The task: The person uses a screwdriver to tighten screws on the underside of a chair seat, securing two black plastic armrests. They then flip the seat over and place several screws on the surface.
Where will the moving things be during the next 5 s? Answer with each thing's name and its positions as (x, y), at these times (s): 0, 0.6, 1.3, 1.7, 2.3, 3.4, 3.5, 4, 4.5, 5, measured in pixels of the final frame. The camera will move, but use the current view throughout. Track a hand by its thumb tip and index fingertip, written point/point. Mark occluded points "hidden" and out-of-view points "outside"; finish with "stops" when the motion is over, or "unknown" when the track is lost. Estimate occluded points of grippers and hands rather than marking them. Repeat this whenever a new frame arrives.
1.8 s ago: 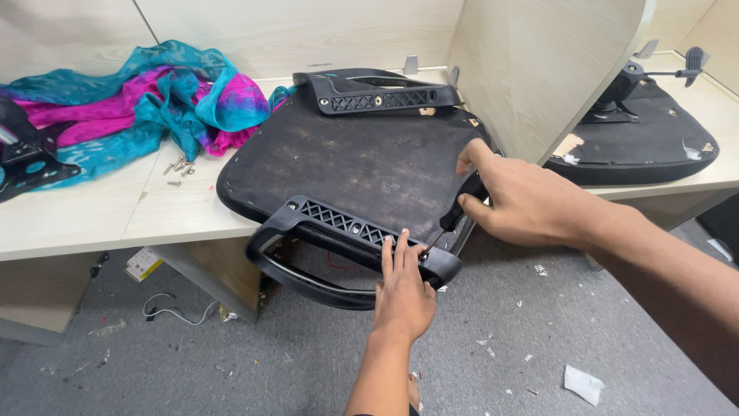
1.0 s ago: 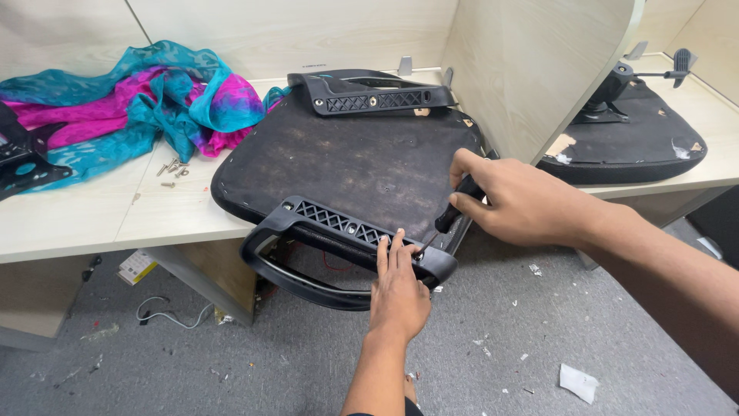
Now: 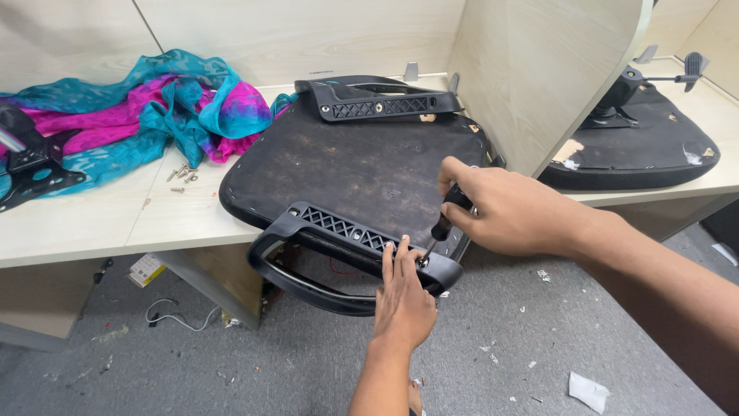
black-handled screwdriver: (448, 220) (449, 221) (460, 214) (443, 199) (428, 198) (449, 190) (453, 183) (453, 187) (451, 189) (444, 181)
black chair seat with armrests: (357, 177) (358, 179) (359, 178) (355, 173) (365, 178) (365, 171) (365, 170) (367, 161) stops
left hand: (422, 295)/(419, 255) (426, 297)/(420, 257) (426, 295)/(420, 253) (406, 261)/(406, 244) (379, 246)/(378, 282) (406, 234)/(396, 266) (412, 244)/(401, 266) (432, 254)/(388, 261) (430, 245)/(383, 267) (429, 245)/(404, 257)
right hand: (444, 209)/(450, 193) (443, 210)/(452, 188) (454, 201)/(461, 181) (433, 188)/(429, 164) (426, 185)/(428, 178) (454, 181)/(457, 175) (445, 181)/(430, 159) (457, 181)/(457, 172) (450, 180)/(448, 166) (436, 174)/(431, 166)

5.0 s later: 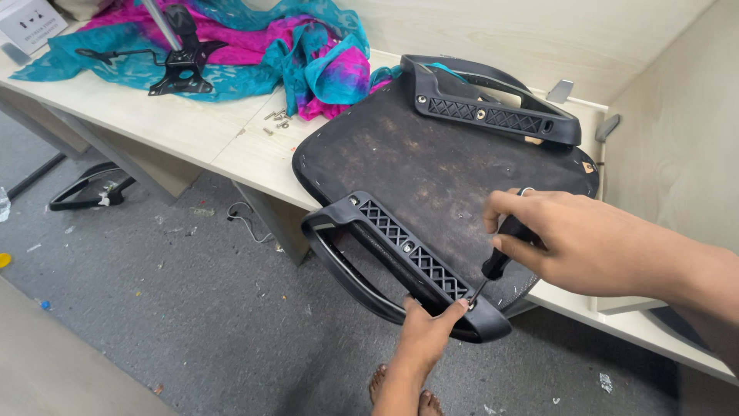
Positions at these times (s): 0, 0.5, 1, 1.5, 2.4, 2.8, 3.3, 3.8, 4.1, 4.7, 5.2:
black-handled screwdriver: (500, 259) (506, 254) (498, 261) (512, 255) (524, 262) (525, 257) (522, 258) (519, 252) (516, 257) (513, 260) (510, 264)
left hand: (462, 302)/(434, 294) (464, 299)/(444, 309) (459, 297)/(444, 298) (469, 292)/(462, 295) (470, 287)/(449, 294) (468, 288)/(449, 294) (469, 285)/(450, 295) (465, 281)/(432, 293) (464, 281)/(437, 292) (461, 290)/(444, 294) (456, 290)/(436, 289)
right hand: (494, 248)/(495, 232) (511, 245)/(518, 238) (502, 265)/(502, 257) (501, 255)/(508, 240) (529, 256)/(540, 247) (526, 250)/(530, 232) (517, 254)/(523, 238) (528, 235)/(535, 216) (518, 244)/(530, 221) (523, 246)/(539, 233) (510, 251)/(511, 223)

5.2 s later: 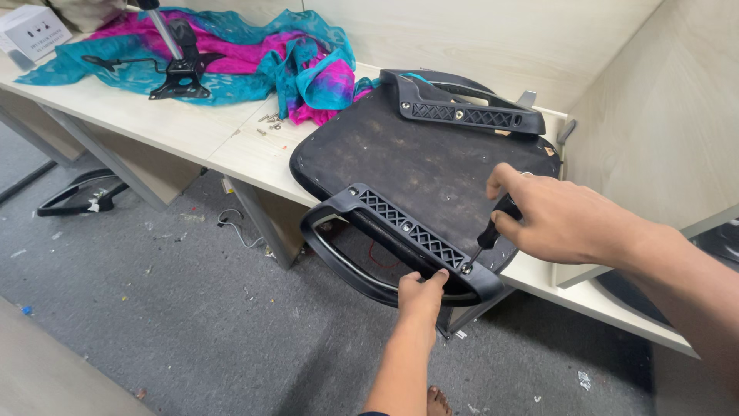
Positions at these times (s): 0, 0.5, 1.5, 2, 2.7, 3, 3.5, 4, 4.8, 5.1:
black-handled screwdriver: (493, 230) (504, 233) (508, 207) (493, 211) (518, 231) (523, 242) (509, 230) (502, 224) stops
left hand: (445, 271)/(427, 274) (432, 252)/(413, 269) (444, 243)/(422, 280) (430, 226)/(417, 249) (431, 220)/(433, 218) (419, 219)/(424, 218) (400, 206)/(405, 207) (398, 214)/(402, 209) (403, 206)/(401, 212) (399, 203)/(401, 209)
right hand: (493, 217)/(493, 196) (516, 217)/(526, 212) (499, 182)/(512, 187) (484, 192)/(497, 202) (517, 228)/(519, 227) (524, 239)/(525, 233) (498, 218)/(508, 200) (502, 215)/(514, 207) (494, 216)/(494, 210) (494, 211)/(498, 208)

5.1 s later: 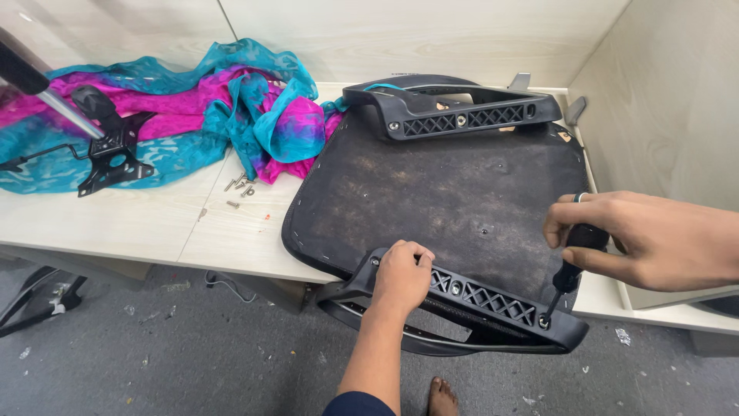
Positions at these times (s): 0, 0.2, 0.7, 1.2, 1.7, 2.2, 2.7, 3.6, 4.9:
left hand: (427, 255)/(430, 259) (427, 255)/(428, 259) (427, 253)/(429, 257) (430, 247)/(425, 261) (447, 268)/(421, 255) (451, 260)/(424, 257) (435, 250)/(414, 265) (432, 242)/(412, 252) (430, 241)/(414, 257)
right hand: (561, 260)/(559, 249) (548, 255)/(545, 255) (542, 263)/(528, 261) (545, 266)/(538, 265) (564, 267)/(563, 262) (566, 270)/(544, 260) (571, 268)/(567, 260) (590, 254)/(564, 234) (592, 252)/(573, 234)

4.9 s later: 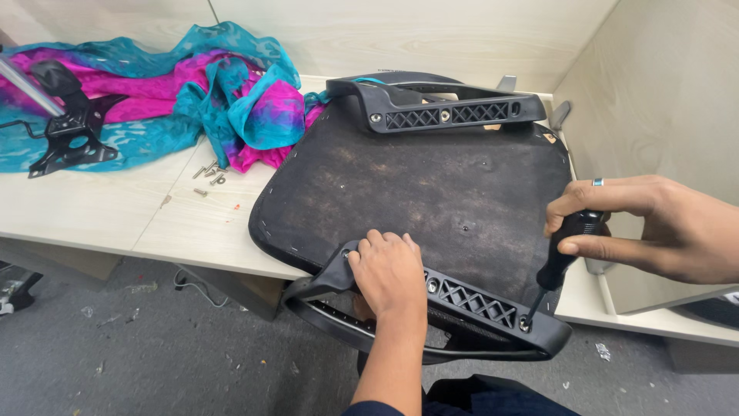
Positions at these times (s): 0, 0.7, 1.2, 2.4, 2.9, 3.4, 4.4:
black-handled screwdriver: (557, 265) (571, 271) (572, 270) (532, 271) (518, 265) (539, 254) (535, 279)
left hand: (406, 237)/(389, 254) (411, 241)/(388, 246) (408, 241)/(386, 246) (428, 284)/(409, 252) (429, 284)/(410, 252) (432, 253)/(400, 251) (413, 271)/(374, 301)
right hand: (566, 250)/(548, 233) (591, 263)/(561, 251) (596, 271)/(556, 233) (522, 267)/(509, 229) (503, 259)/(486, 226) (548, 247)/(517, 223) (535, 292)/(492, 273)

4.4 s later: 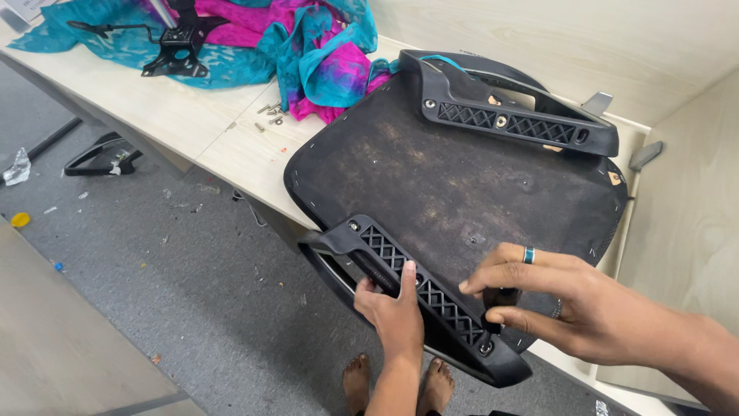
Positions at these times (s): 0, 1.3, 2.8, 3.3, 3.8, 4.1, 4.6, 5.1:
black-handled screwdriver: (497, 312) (543, 341) (533, 358) (524, 341) (531, 342) (530, 322) (521, 339) (527, 351)
black chair seat with armrests: (450, 201) (445, 201) (442, 206) (435, 201) (445, 205) (437, 200) stops
left hand: (409, 264)/(370, 278) (468, 331)/(448, 308) (477, 326)/(450, 311) (474, 323)/(435, 307) (483, 324)/(437, 313) (481, 318)/(429, 317) (483, 317)/(444, 322) (480, 316)/(448, 323)
right hand: (491, 323)/(461, 292) (557, 366)/(547, 338) (544, 373)/(533, 353) (560, 353)/(528, 328) (541, 354)/(536, 341) (565, 334)/(549, 308) (558, 336)/(525, 322) (543, 369)/(534, 349)

